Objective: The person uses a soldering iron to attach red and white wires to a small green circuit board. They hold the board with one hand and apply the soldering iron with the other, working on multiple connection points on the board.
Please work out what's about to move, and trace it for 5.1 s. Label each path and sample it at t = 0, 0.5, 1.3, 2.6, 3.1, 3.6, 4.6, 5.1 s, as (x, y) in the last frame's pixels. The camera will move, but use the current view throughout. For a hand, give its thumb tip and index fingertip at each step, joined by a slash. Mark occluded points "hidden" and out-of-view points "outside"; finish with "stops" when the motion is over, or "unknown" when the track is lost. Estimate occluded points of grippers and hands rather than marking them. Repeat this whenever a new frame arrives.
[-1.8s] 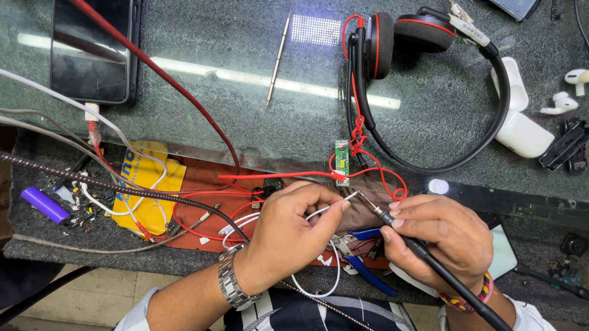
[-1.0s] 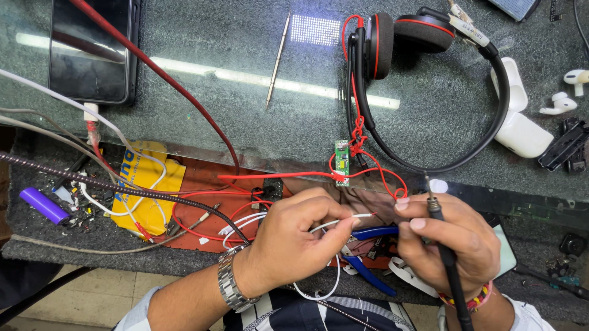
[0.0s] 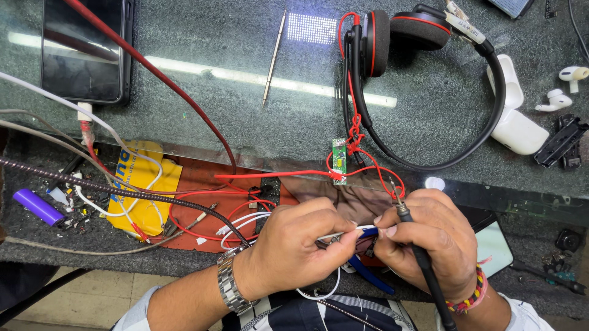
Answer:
black soldering iron: (421, 257) (501, 244) (449, 252) (416, 261) (411, 264) (407, 268) (430, 255) (437, 256)
thin white cable: (339, 268) (339, 272) (336, 264) (336, 261) (336, 261) (336, 262) (348, 267) (352, 267)
left hand: (355, 238)/(347, 232) (352, 238)/(344, 234) (348, 228)/(339, 224) (341, 212)/(331, 215) (345, 217)/(335, 218) (345, 218)/(337, 221) (351, 229)/(348, 229) (354, 235)/(353, 236)
right hand: (379, 220)/(399, 225) (453, 199)/(482, 195) (406, 219)/(431, 211) (379, 232)/(406, 233) (375, 238)/(401, 239) (372, 243)/(395, 246) (377, 231)/(409, 229) (386, 233)/(422, 235)

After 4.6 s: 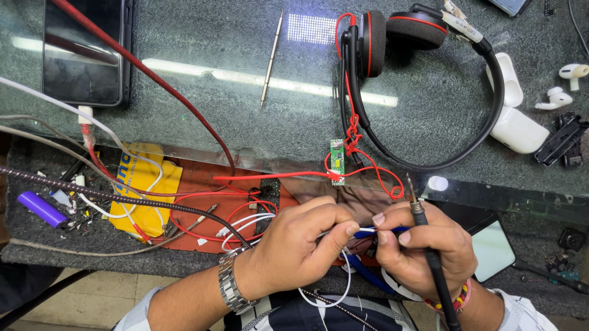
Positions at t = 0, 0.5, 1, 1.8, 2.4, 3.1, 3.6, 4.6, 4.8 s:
black soldering iron: (432, 255) (439, 256) (468, 248) (428, 253) (425, 255) (454, 251) (439, 252) (429, 255) (430, 255)
left hand: (352, 229)/(348, 229) (355, 235)/(354, 236) (343, 226)/(338, 231) (351, 230)/(343, 231) (353, 232)/(351, 235) (343, 223)/(342, 222) (346, 227)/(337, 218) (353, 232)/(343, 222) unknown
right hand: (378, 231)/(410, 229) (387, 233)/(423, 235) (431, 221)/(458, 217) (378, 232)/(410, 228) (383, 229)/(416, 235) (425, 235)/(432, 222) (397, 234)/(412, 223) (385, 236)/(407, 231) (384, 235)/(408, 228)

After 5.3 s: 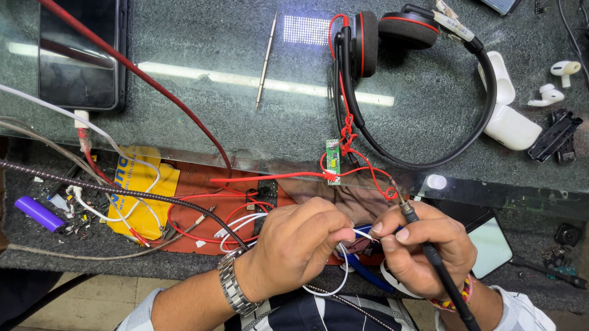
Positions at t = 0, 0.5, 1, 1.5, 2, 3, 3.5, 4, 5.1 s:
black soldering iron: (431, 253) (438, 254) (442, 254) (436, 250) (432, 253) (477, 262) (463, 258) (461, 258) (436, 255)
left hand: (351, 235)/(344, 225) (351, 232)/(350, 231) (347, 229)/(347, 229) (354, 238)/(344, 224) (353, 240)/(349, 234) (347, 223)/(349, 211) (345, 224)/(348, 211) (345, 223)/(348, 211) (352, 247)/(358, 235)
right hand: (387, 235)/(407, 229) (393, 244)/(408, 236) (399, 239)/(413, 230) (388, 233)/(406, 221) (388, 240)/(401, 230) (430, 247)/(439, 231) (413, 247)/(424, 235) (409, 247)/(421, 236) (381, 241)/(402, 234)

